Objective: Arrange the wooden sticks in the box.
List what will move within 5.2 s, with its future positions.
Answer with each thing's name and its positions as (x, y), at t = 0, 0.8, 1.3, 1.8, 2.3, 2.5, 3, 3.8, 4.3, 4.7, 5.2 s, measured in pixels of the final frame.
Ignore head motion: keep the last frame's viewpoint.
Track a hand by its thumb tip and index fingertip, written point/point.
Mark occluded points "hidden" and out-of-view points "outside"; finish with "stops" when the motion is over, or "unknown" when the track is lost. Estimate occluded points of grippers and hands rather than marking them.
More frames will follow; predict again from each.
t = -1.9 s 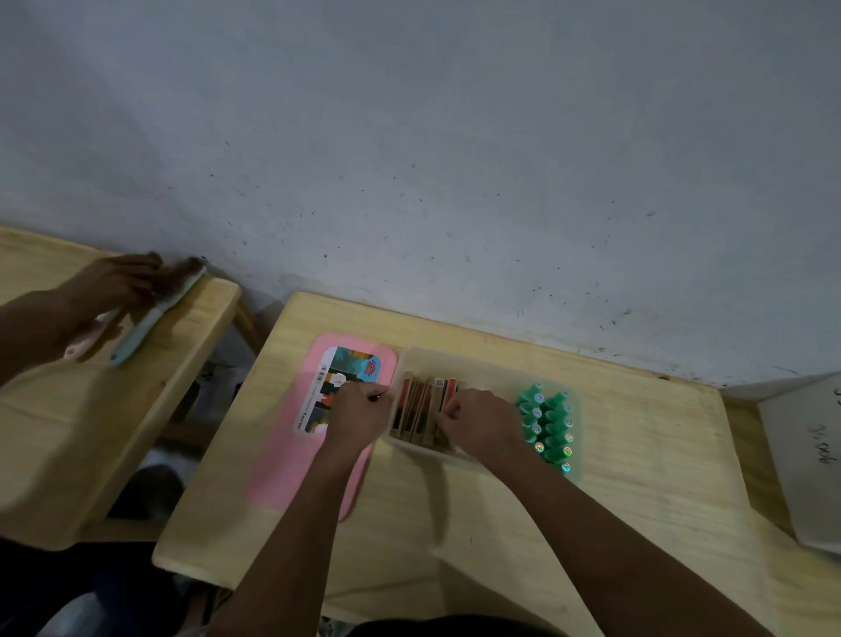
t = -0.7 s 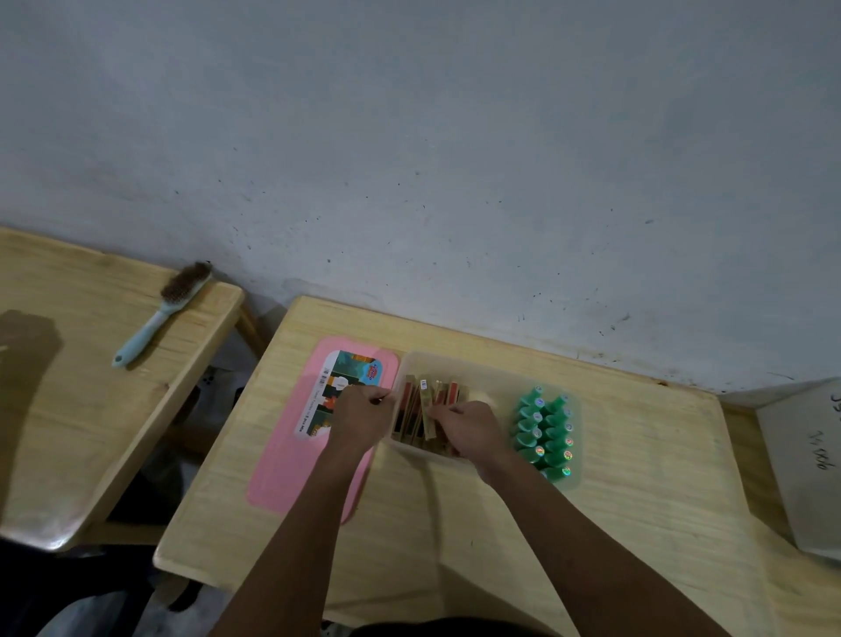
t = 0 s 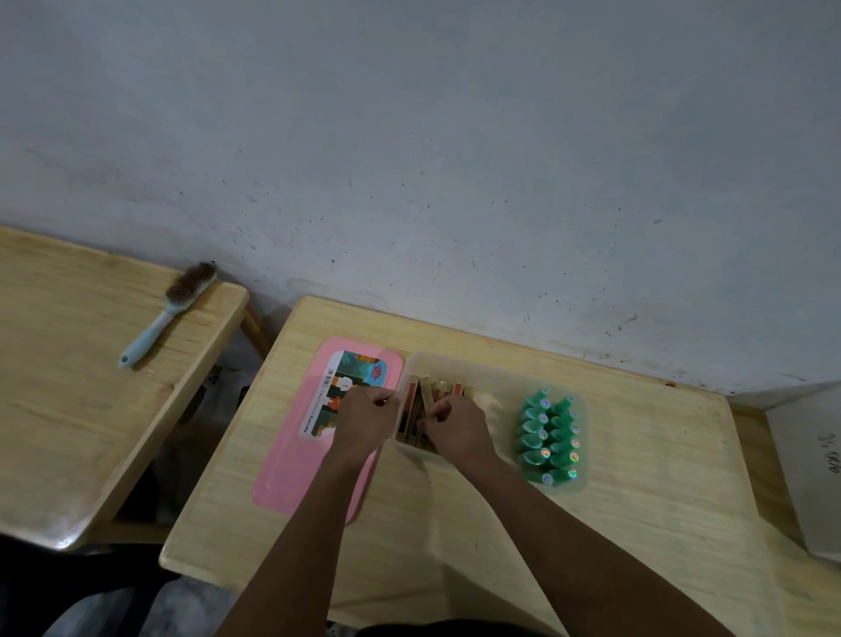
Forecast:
wooden stick with red and black stripe: (457, 393) (457, 393) (453, 405) (438, 403) (438, 413) stops
wooden stick with red and black stripe: hidden hidden hidden (464, 410) (464, 410) (467, 417) (466, 408) (449, 418) (450, 411) (450, 410) (461, 408)
right hand: (426, 421)/(428, 414) (422, 418)/(412, 408) (443, 418)/(455, 420) (428, 420)/(428, 434) (468, 410)/(473, 412) (458, 425)/(469, 427) (447, 420)/(467, 444) (462, 417)/(452, 427) (444, 423)/(453, 439) (440, 422)/(454, 442) (446, 410)/(468, 432)

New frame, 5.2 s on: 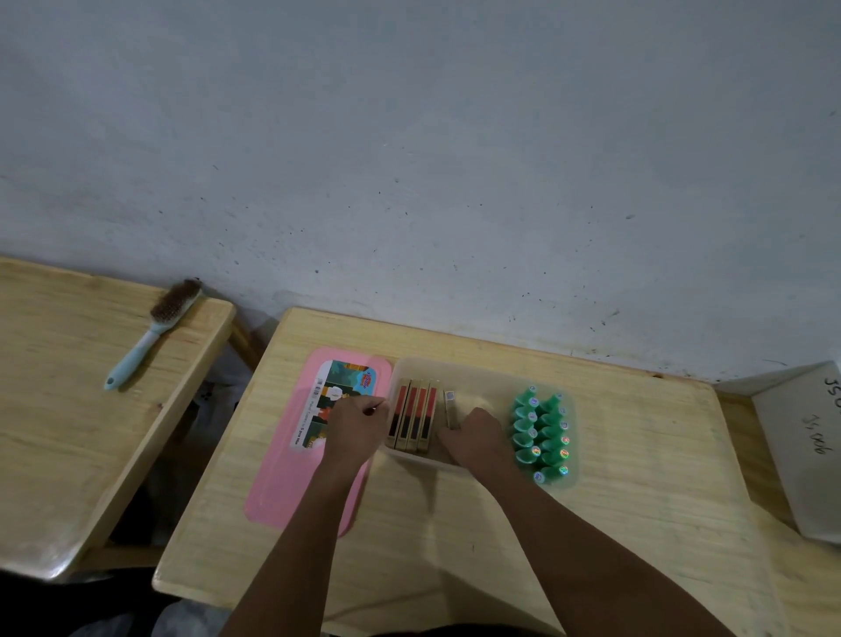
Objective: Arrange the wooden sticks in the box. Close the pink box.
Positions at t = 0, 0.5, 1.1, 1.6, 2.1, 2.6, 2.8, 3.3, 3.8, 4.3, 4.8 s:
pink lid with picture label: (314, 439) (314, 439) (314, 439) (314, 439) (314, 439) (314, 439) (314, 439) (314, 439) (314, 439) (331, 443) (324, 431)
wooden stick with red and black stripe: (451, 411) (444, 412) (452, 416) (440, 418) (446, 409) (463, 410) (462, 408) (437, 418) stops
left hand: (383, 402)/(381, 397) (383, 403)/(381, 396) (385, 403)/(384, 401) (386, 404)/(384, 400) (384, 403)/(382, 398) (384, 404)/(382, 399) (384, 403)/(383, 398) (384, 402)/(384, 397) (385, 403)/(382, 398) (318, 453)/(286, 455) (301, 410)/(299, 431)
right hand: (436, 414)/(460, 435) (437, 430)/(450, 432) (458, 419)/(452, 425) (442, 411)/(452, 407) (432, 417)/(452, 409) (474, 411)/(464, 416) (460, 404)/(452, 419) (440, 411)/(446, 432) (457, 420)/(447, 429) (445, 466)/(440, 461) (456, 447)/(450, 446)

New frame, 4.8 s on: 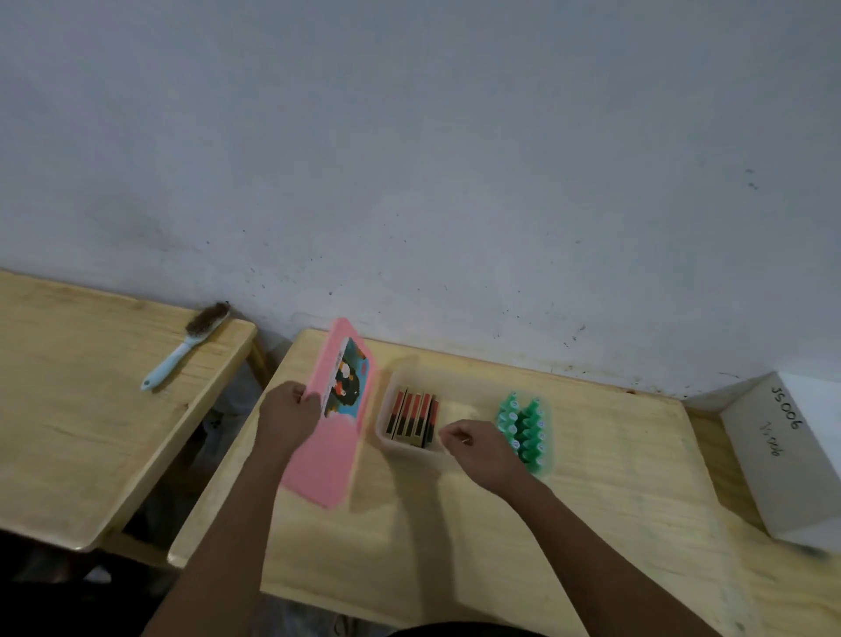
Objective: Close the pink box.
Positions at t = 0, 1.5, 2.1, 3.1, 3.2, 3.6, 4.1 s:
pink lid with picture label: (331, 412) (467, 420) (466, 418) (477, 418) (474, 418) (478, 403) (489, 370)
clear plastic box: (465, 420) hidden hidden hidden (473, 434) (476, 420) (486, 391)
left hand: (313, 395)/(310, 413) (388, 405)/(392, 414) (400, 405)/(393, 372) (422, 395)/(417, 370) (415, 390)/(410, 367) (400, 382)/(404, 406) (420, 351)/(425, 368)
right hand: (443, 432)/(438, 435) (533, 389)/(536, 384) (521, 391)/(517, 383) (546, 394)/(542, 385) (545, 408)/(544, 398) (548, 413)/(543, 417) (556, 382)/(551, 381)

